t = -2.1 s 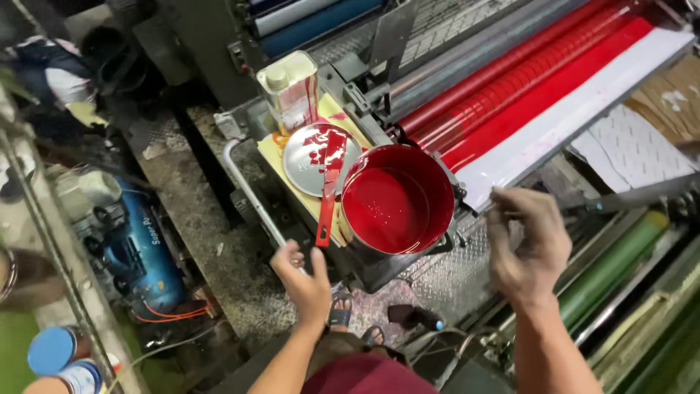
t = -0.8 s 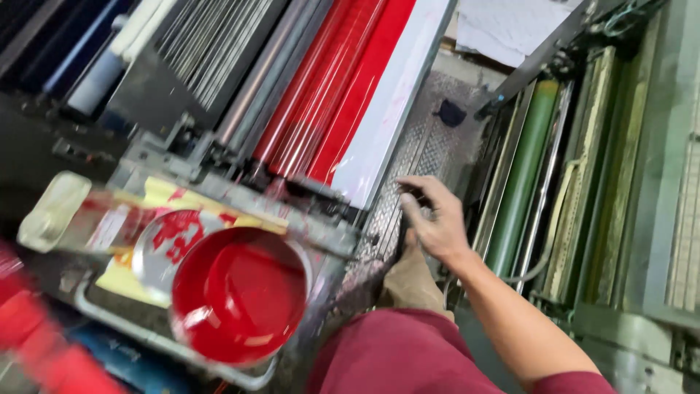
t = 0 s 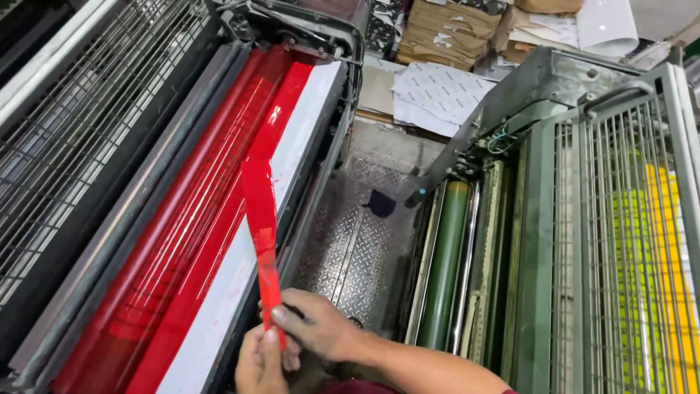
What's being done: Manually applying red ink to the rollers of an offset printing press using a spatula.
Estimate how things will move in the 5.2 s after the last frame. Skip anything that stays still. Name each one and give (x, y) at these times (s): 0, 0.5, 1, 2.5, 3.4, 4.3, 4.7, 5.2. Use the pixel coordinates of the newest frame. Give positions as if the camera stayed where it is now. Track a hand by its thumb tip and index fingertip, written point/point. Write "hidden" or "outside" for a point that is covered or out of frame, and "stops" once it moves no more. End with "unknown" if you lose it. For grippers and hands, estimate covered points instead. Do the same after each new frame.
red ink spatula: (265, 246) (258, 181) (274, 138) (300, 57) (226, 166) (97, 361) (121, 304) (103, 302)
left hand: (271, 335)/(278, 327) (276, 284)/(284, 277) (209, 275)/(221, 273) (256, 264)/(253, 266) (218, 374)/(217, 373) outside outside outside
right hand: (273, 316)/(266, 316) (290, 232)/(281, 231) (306, 151)/(302, 144) (312, 36)/(298, 43) (234, 143)/(218, 152) (108, 336)/(104, 329) (103, 278)/(106, 265) (93, 269)/(101, 257)

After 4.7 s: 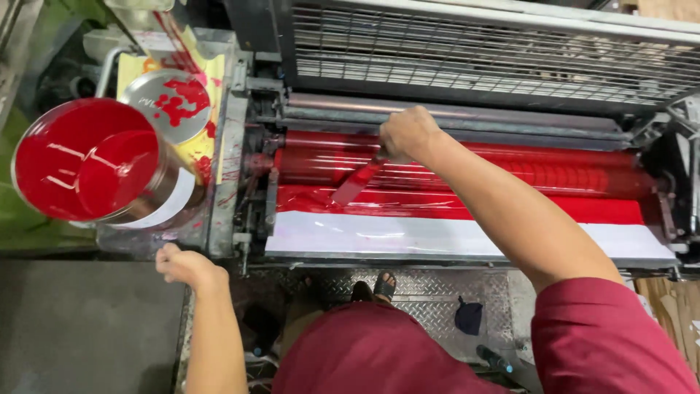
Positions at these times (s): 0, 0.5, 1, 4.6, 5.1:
red ink spatula: (365, 174) (373, 169) hidden (513, 175) (525, 172)
left hand: (167, 246)/(165, 250) (159, 250)/(163, 248) (157, 243)/(148, 253) unknown
right hand: (383, 150)/(393, 146) (400, 150)/(409, 149) (282, 163)/(287, 164) (520, 161)/(528, 141) (544, 152)/(557, 143)

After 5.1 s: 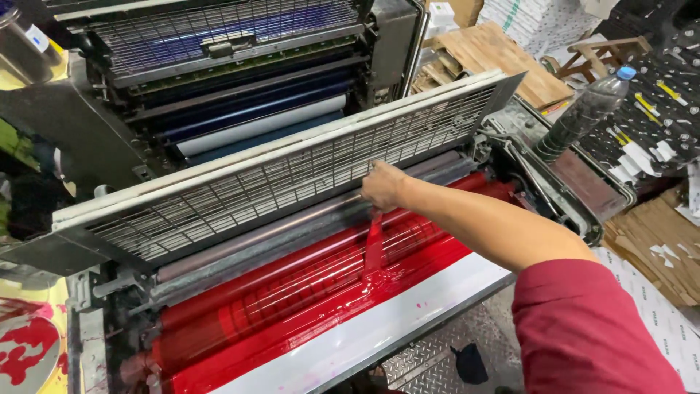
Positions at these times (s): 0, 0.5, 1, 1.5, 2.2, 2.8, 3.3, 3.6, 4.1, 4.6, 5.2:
red ink spatula: (375, 233) (333, 278) (217, 283) outside outside outside outside outside outside (123, 380) (351, 249)
right hand: (378, 210)/(383, 199) (356, 263)/(365, 246) (257, 278)/(262, 278) outside outside outside outside outside outside (168, 359)/(154, 351) (358, 225)/(365, 222)

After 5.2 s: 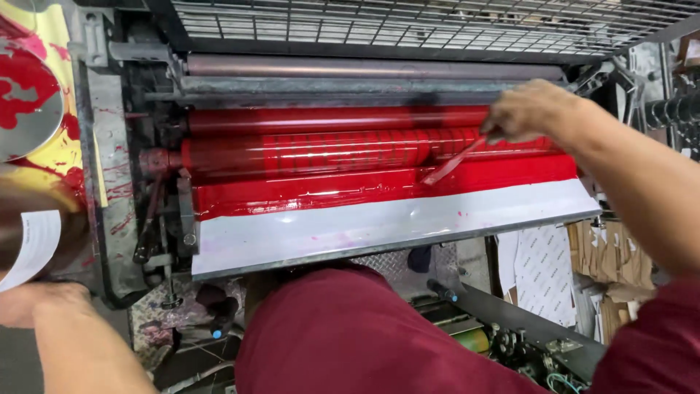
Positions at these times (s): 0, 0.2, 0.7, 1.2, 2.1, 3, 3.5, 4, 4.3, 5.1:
red ink spatula: (459, 159) (438, 148) (439, 137) (451, 145) (382, 127) (425, 128) (210, 91) outside outside (14, 198)
left hand: outside/(7, 276) outside/(8, 286) outside/(22, 278) outside/(3, 273) outside/(11, 282) (50, 283)/(59, 292) (55, 297)/(92, 287) (78, 285)/(109, 278) (75, 290)/(106, 281) (59, 289)/(94, 280)
right hand: (490, 140)/(490, 139) (447, 125)/(457, 117) (461, 114)/(479, 97) (476, 119)/(452, 122) (380, 89)/(379, 86) (457, 118)/(464, 104) (266, 78)/(267, 53) outside (12, 199)/outside (74, 168)/(132, 197)

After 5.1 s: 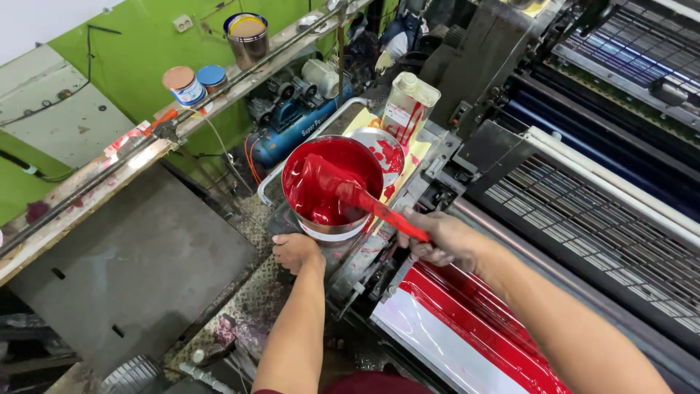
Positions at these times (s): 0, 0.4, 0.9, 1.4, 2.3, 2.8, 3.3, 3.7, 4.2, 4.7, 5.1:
red ink spatula: (364, 200) (377, 184) (374, 190) (421, 230) (527, 331) (550, 339) (542, 356) (554, 351) (565, 369) (592, 365) (425, 179)
left hand: (273, 239)/(281, 249) (271, 235)/(276, 245) (271, 233)/(276, 243) (266, 233)/(275, 243) (244, 217)/(256, 212) (243, 216)/(256, 213) (240, 214)/(256, 207) (240, 215)/(253, 212) (239, 215)/(251, 211) (242, 225)/(260, 230) (269, 229)/(278, 238)
right hand: (404, 212)/(407, 246) (428, 210)/(437, 200) (411, 213)/(402, 233) (466, 266)/(463, 257) (554, 317)/(569, 317) (617, 345)/(624, 342) (569, 350)/(569, 337) (589, 345)/(596, 338) (638, 393)/(648, 391) (622, 392)/outside (475, 184)/(500, 184)

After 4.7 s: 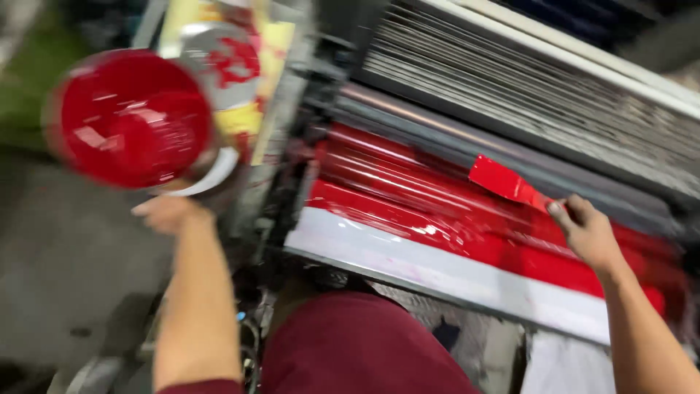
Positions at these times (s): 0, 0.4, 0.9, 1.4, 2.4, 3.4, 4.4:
red ink spatula: (523, 193) (256, 74) (168, 104) (204, 104) (180, 89) (413, 185) (457, 186)
left hand: (134, 212)/(163, 206) (158, 205)/(181, 207) (160, 206)/(182, 210) (165, 203)/(185, 209) (153, 200)/(174, 207) (118, 208)/(146, 205) (111, 202)/(135, 197)
right hand: (551, 205)/(553, 214) (315, 54)/(344, 41) (170, 98)/(170, 74) (212, 86)/(233, 62) (260, 97)/(269, 80) (453, 179)/(459, 180) (500, 180)/(521, 178)

